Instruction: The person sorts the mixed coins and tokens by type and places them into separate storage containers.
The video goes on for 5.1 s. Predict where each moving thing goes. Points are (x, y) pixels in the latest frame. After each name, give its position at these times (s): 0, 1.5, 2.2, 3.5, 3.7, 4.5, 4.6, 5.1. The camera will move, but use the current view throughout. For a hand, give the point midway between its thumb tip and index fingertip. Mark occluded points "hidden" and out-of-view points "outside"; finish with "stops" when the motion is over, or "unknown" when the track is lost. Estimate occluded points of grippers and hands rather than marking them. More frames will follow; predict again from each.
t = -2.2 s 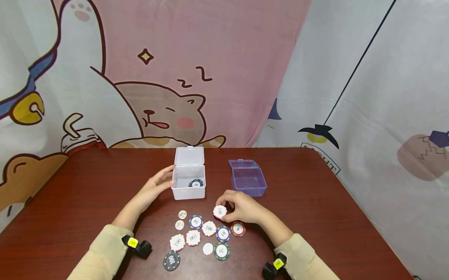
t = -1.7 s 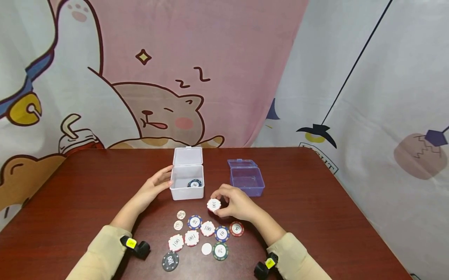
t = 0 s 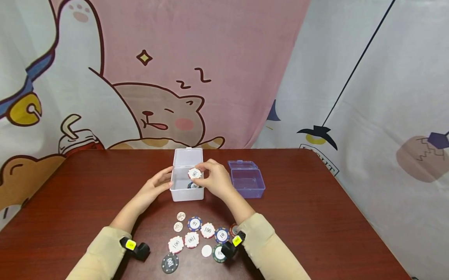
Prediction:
white poker chip with dark edge marks: (194, 173) (185, 183) stops
right hand: (198, 175) (197, 174) (203, 193) (211, 225) (211, 228) stops

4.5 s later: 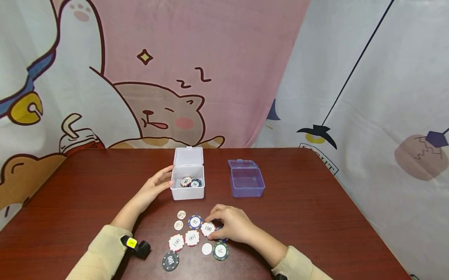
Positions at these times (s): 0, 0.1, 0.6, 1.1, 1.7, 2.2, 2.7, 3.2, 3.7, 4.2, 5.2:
white and red 100 poker chip: (208, 229) (208, 229) (208, 227) (207, 212) (203, 195) (199, 184) (194, 177) (193, 175) (193, 176) (195, 182) (195, 182)
right hand: (210, 231) (210, 231) (211, 228) (210, 213) (206, 198) (202, 186) (197, 178) (196, 176) (196, 176) (196, 174) (198, 197)

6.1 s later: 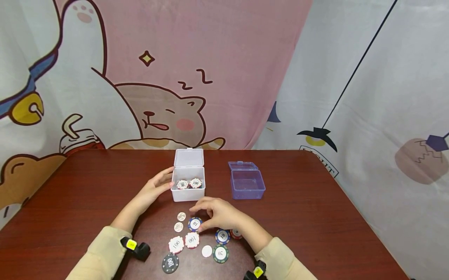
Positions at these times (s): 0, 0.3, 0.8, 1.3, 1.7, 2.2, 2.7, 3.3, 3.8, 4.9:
blue and white poker chip: (195, 224) (195, 224) (195, 224) (196, 225) (196, 224) (197, 218) (197, 205) (195, 186) (195, 179) (197, 185)
right hand: (198, 222) (198, 224) (197, 226) (198, 228) (199, 227) (199, 220) (199, 207) (197, 189) (197, 180) (196, 177)

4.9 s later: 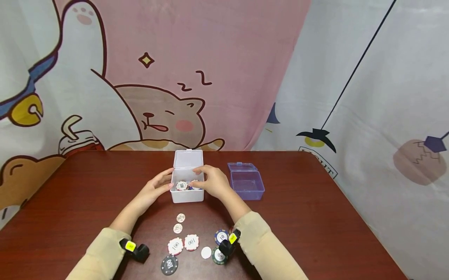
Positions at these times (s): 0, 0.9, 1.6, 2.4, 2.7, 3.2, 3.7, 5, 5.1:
white and red 100 poker chip: (192, 243) (192, 243) (192, 243) (192, 243) (192, 242) (191, 243) (191, 241) (196, 205) (196, 203)
right hand: (196, 178) (194, 195) (194, 214) (193, 239) (192, 244) (192, 246) (192, 244) (197, 207) (196, 205)

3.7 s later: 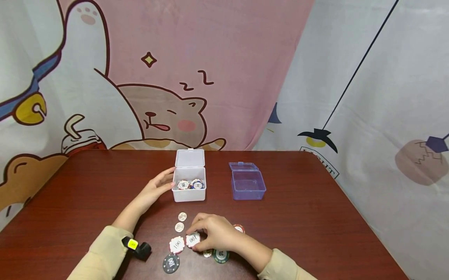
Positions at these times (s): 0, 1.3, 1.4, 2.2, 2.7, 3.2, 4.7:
white and red 100 poker chip: (193, 240) (197, 204) (197, 202) (198, 184) (195, 177) (197, 176) (198, 182)
right hand: (193, 243) (198, 206) (198, 204) (199, 185) (198, 177) (199, 176) (191, 196)

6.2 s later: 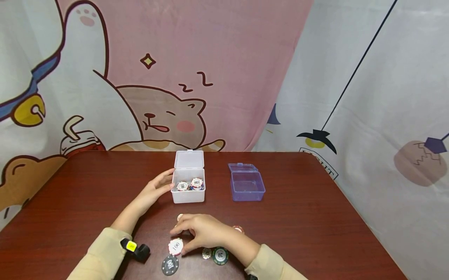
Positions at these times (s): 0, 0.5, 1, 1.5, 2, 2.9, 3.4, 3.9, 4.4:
white and red 100 poker chip: (176, 247) (176, 246) (176, 248) (177, 246) (178, 237) (186, 208) (190, 193) (193, 181) (194, 178)
right hand: (179, 246) (179, 249) (179, 252) (179, 250) (181, 241) (188, 210) (193, 195) (197, 183) (198, 179)

